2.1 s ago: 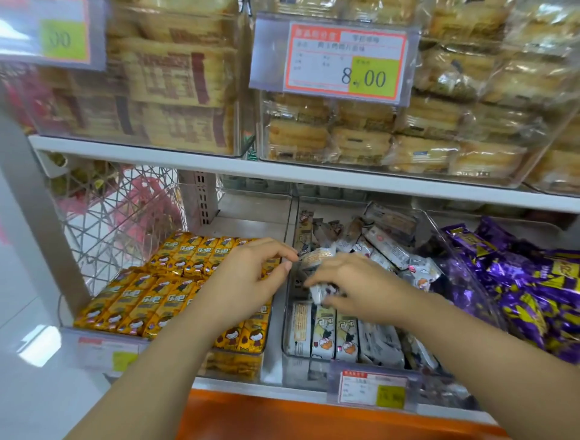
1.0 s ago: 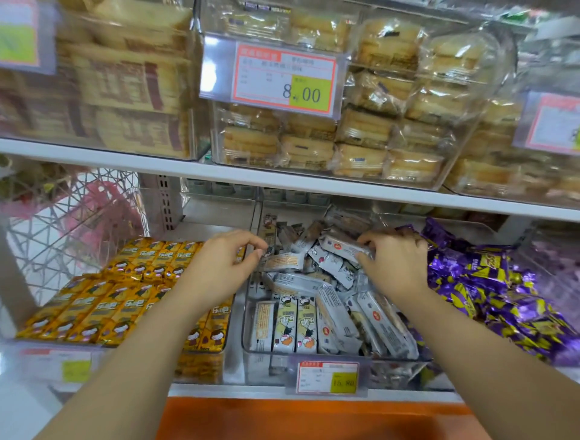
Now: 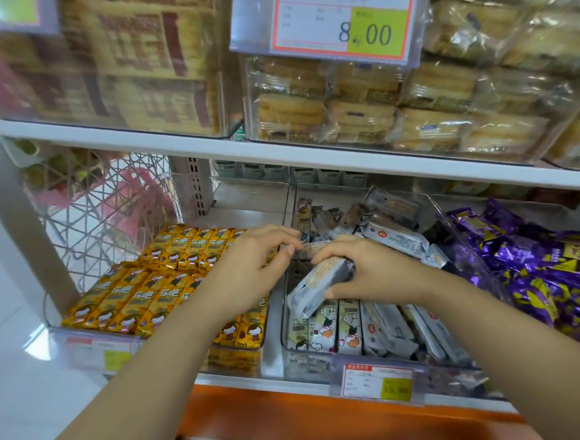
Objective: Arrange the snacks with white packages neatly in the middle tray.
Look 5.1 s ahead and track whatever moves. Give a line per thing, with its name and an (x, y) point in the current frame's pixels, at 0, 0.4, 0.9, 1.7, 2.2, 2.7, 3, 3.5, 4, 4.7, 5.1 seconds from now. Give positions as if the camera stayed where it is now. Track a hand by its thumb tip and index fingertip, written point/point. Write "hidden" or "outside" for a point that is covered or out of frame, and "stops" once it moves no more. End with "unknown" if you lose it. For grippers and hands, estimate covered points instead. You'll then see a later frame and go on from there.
white cartoon snack packet: (318, 286) (309, 302) (298, 320) stops
white cartoon snack packet: hidden hidden hidden (336, 283) (321, 317) (321, 327) (318, 326) (317, 327) (316, 323) (321, 333) (321, 333)
white cartoon snack packet: hidden hidden hidden hidden hidden hidden hidden hidden hidden (372, 312) (343, 296)
right hand: (318, 292)/(306, 264) (293, 273)/(304, 260) (354, 301)/(307, 301) (333, 308)/(326, 262) (303, 285)/(341, 292) (331, 341)/(306, 291) (318, 347)/(306, 286) (312, 337)/(305, 305) (300, 340)/(313, 289) (385, 282)/(341, 297) (329, 287)/(328, 252)

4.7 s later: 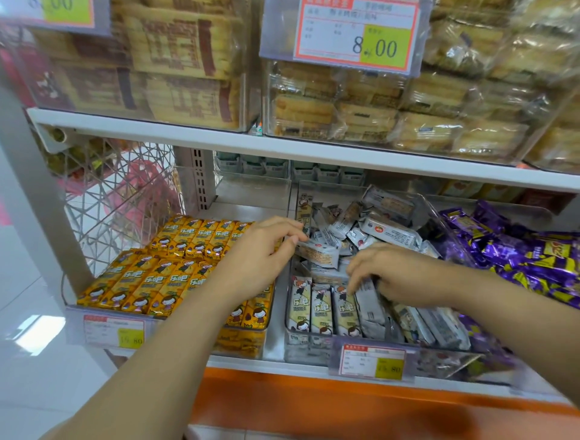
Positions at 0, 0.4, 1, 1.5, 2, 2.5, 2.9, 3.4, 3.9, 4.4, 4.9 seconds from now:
white cartoon snack packet: (368, 299) (343, 282) (325, 256) (316, 290) (302, 299) hidden hidden hidden hidden hidden hidden
white cartoon snack packet: hidden hidden hidden hidden hidden hidden (362, 301) (364, 306) (354, 314) (354, 314) hidden
white cartoon snack packet: hidden hidden hidden hidden hidden hidden hidden hidden (364, 284) (332, 306) (331, 306)
white cartoon snack packet: hidden hidden hidden hidden hidden hidden hidden hidden hidden (412, 292) (447, 272)
left hand: (295, 234)/(307, 239) (294, 234)/(308, 239) (295, 234)/(307, 237) (294, 233)/(307, 237) (295, 235)/(309, 236) (391, 312)/(378, 298) (378, 318)/(376, 272) (389, 308)/(389, 275) (358, 284)/(345, 283) (343, 305)/(345, 297) (395, 316)/(375, 287)
right hand: (381, 273)/(339, 286) (330, 274)/(329, 242) (326, 244)/(336, 226) (305, 280)/(314, 267) (344, 269)/(328, 264) (410, 332)/(384, 285) (432, 303)/(390, 284) (409, 318)/(391, 288) (400, 313)/(383, 275) (400, 296)/(379, 258) (439, 267)/(441, 273)

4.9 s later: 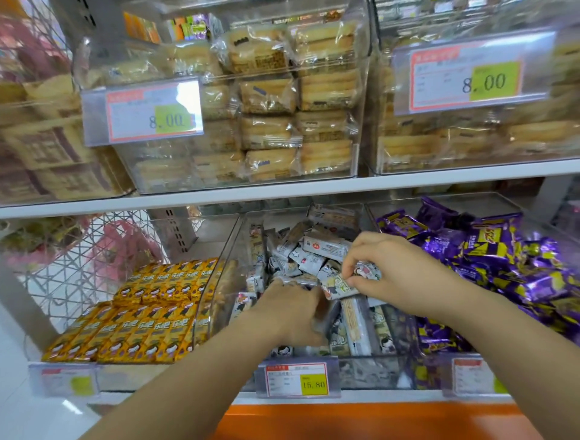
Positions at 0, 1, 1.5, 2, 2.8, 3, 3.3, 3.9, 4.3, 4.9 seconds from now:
white cartoon snack packet: (349, 280) (320, 291) hidden hidden hidden hidden hidden hidden hidden hidden
white cartoon snack packet: hidden (280, 282) (266, 291) (282, 336) (277, 339) (278, 339) (278, 339) (278, 339) (278, 339) hidden
white cartoon snack packet: (357, 325) (357, 325) (317, 324) (317, 308) (300, 334) (296, 337) (299, 337) (299, 337) (299, 337) hidden
white cartoon snack packet: hidden hidden hidden hidden hidden (344, 346) (334, 336) (320, 310) (317, 322) (299, 340)
left hand: (331, 330)/(313, 304) (288, 253)/(276, 258) (277, 256)/(249, 262) (299, 305)/(267, 307) (289, 319)/(300, 305) (293, 322)/(306, 298) (293, 316)/(312, 321) (308, 294)/(311, 257) (316, 302)/(317, 288) (302, 303)/(294, 303)
right hand: (342, 276)/(342, 282) (308, 300)/(314, 287) (310, 318)/(323, 320) (298, 329)/(317, 306) (291, 348)/(294, 322) (317, 322)/(300, 316) (359, 322)/(316, 335) (310, 293)/(310, 263) (308, 316)/(315, 288) (318, 252)/(323, 228)

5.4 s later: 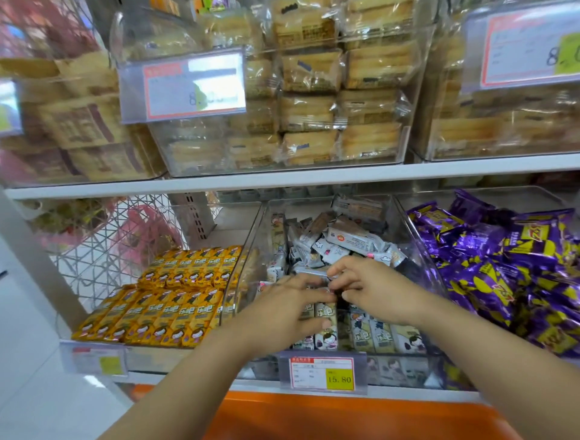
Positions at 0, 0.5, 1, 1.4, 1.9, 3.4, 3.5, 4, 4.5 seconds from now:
white cartoon snack packet: hidden (384, 287) (360, 296) (355, 324) (355, 325) hidden hidden hidden hidden
white cartoon snack packet: hidden hidden (394, 266) (393, 267) (393, 271) (374, 327) stops
white cartoon snack packet: hidden hidden hidden hidden hidden hidden (397, 289) (398, 290) (369, 287)
left hand: (333, 319)/(340, 289) (370, 271)/(370, 248) (364, 269)/(369, 254) (370, 296)/(372, 281) (381, 259)/(387, 242) (379, 313)/(377, 291) (385, 311)/(385, 286) (401, 296)/(402, 265) (363, 283)/(372, 287)
right hand: (341, 291)/(322, 278) (399, 258)/(386, 245) (405, 257)/(391, 246) (405, 257)/(390, 247) (414, 255)/(400, 245) (385, 275)/(365, 266) (398, 261)/(380, 248) (409, 262)/(396, 250) (410, 261)/(395, 248)

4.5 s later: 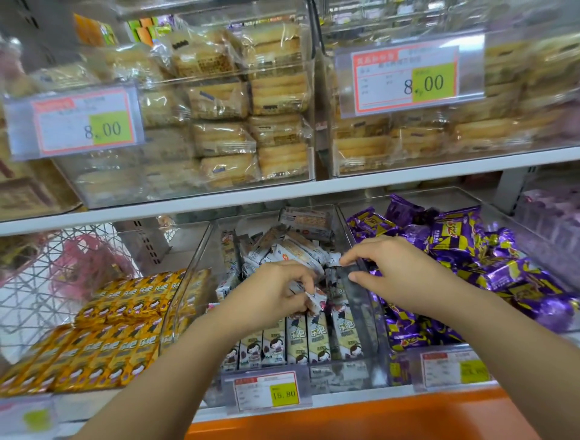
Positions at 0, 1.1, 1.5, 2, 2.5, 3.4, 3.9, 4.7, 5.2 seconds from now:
white cartoon snack packet: (311, 297) (344, 331) (317, 281) (324, 313) (330, 319) (328, 326) (322, 315) (324, 314) (331, 329)
left hand: (306, 294)/(313, 296) (332, 327)/(349, 305) (323, 274)/(313, 242) (328, 297)/(323, 281) (341, 305)/(332, 282) (345, 306)/(335, 288) (322, 304)/(328, 286) (332, 297)/(335, 272) (340, 313)/(348, 286)

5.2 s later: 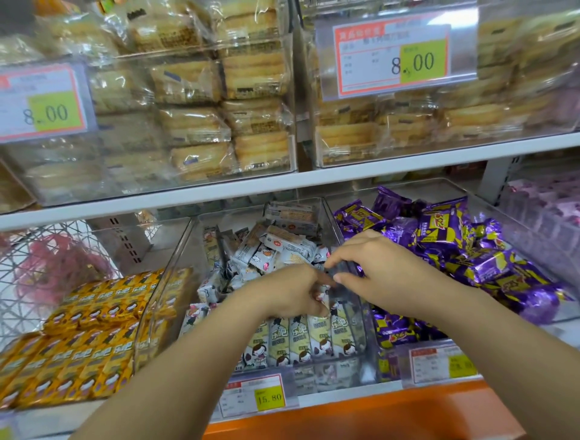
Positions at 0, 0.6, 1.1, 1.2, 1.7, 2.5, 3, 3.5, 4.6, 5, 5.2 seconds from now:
white cartoon snack packet: hidden (307, 269) (307, 269) (307, 269) (301, 279) (289, 299) (285, 330) (278, 333) stops
white cartoon snack packet: hidden hidden hidden hidden hidden (264, 273) (264, 273) (269, 278) (298, 322) (304, 328) (304, 328)
left hand: (328, 310)/(336, 282) (330, 313)/(313, 298) (343, 352)/(338, 296) (342, 353)/(338, 296) (270, 300)/(277, 273) (262, 323)/(272, 288) (260, 326)/(272, 288) (280, 324)/(280, 287) (276, 328)/(276, 289) stops
right hand: (329, 269)/(318, 261) (328, 268)/(314, 258) (328, 275)/(315, 263) (328, 275)/(315, 264) (300, 262)/(287, 244) (301, 300)/(284, 282) (305, 302)/(267, 311) (293, 281)/(258, 265) (287, 335)/(300, 317) (289, 263)/(284, 260) (302, 259)/(292, 259)

